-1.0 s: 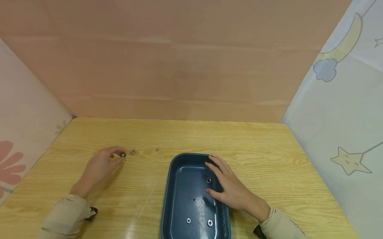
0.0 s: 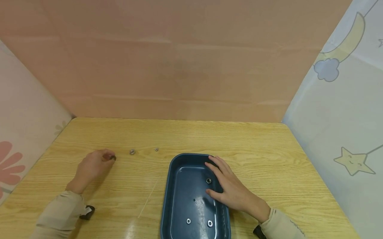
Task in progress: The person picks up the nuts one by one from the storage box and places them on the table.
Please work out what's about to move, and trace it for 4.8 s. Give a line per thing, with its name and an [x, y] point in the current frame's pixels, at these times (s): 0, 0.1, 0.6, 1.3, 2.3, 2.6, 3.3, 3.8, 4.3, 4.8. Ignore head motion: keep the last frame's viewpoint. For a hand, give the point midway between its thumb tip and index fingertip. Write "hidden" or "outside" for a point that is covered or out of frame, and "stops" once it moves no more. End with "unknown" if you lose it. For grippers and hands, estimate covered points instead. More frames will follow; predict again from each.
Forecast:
left hand: [114, 161] [114, 161] [113, 159] [126, 156] [142, 161] [147, 164] [164, 169] [180, 171] [188, 173] [187, 174]

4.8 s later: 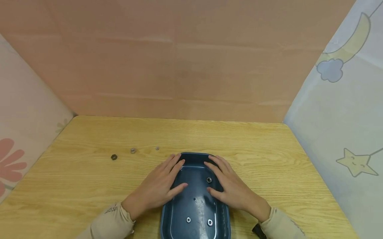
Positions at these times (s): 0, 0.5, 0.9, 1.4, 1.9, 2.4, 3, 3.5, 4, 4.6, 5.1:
large steel hex nut: [209, 180] [209, 180] [209, 180] [209, 180] [210, 182] [208, 181] [205, 178] [207, 171] [226, 156] [237, 152] [243, 151]
right hand: [208, 177] [203, 179] [205, 180] [209, 183] [210, 183] [208, 185] [204, 182] [209, 174] [229, 159] [240, 154] [246, 153]

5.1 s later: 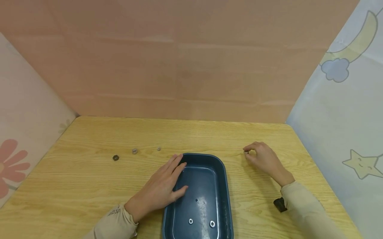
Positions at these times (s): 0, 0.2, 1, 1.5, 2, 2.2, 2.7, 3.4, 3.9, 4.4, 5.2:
right hand: [249, 154] [250, 154] [251, 154] [250, 155] [243, 158] [239, 161] [231, 168] [221, 187] [215, 199] [211, 209] [212, 225]

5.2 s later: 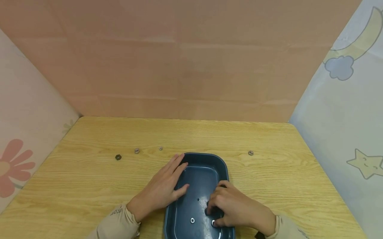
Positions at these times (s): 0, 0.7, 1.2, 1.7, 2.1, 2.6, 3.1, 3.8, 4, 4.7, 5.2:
silver hex nut: [214, 223] [212, 220] [212, 220] [211, 220] [210, 212] [209, 206] [214, 194] [226, 174] [230, 171] [239, 164] [247, 160]
right hand: [213, 225] [216, 225] [216, 226] [215, 225] [212, 219] [211, 211] [217, 198] [230, 177] [233, 175] [242, 166] [250, 162]

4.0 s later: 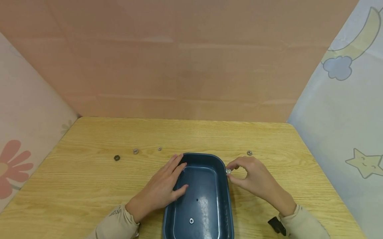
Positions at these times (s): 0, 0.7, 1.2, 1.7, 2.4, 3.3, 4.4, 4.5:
silver hex nut: [229, 171] [238, 164] [245, 160] [253, 156] [265, 154] [266, 155] hidden hidden
right hand: [232, 175] [241, 166] [249, 162] [257, 158] [268, 156] [269, 158] [248, 162] [246, 163]

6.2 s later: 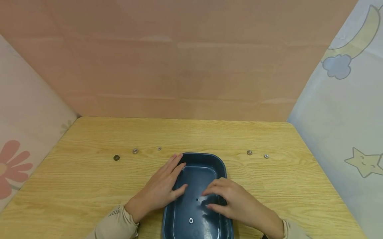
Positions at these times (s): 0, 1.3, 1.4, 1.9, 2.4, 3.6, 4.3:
small silver hex nut: [191, 220] [191, 220] [191, 220] [193, 223] [193, 221] [206, 194] [222, 179]
right hand: [207, 205] [190, 225] [190, 226] [192, 231] [193, 228] [207, 200] [225, 182]

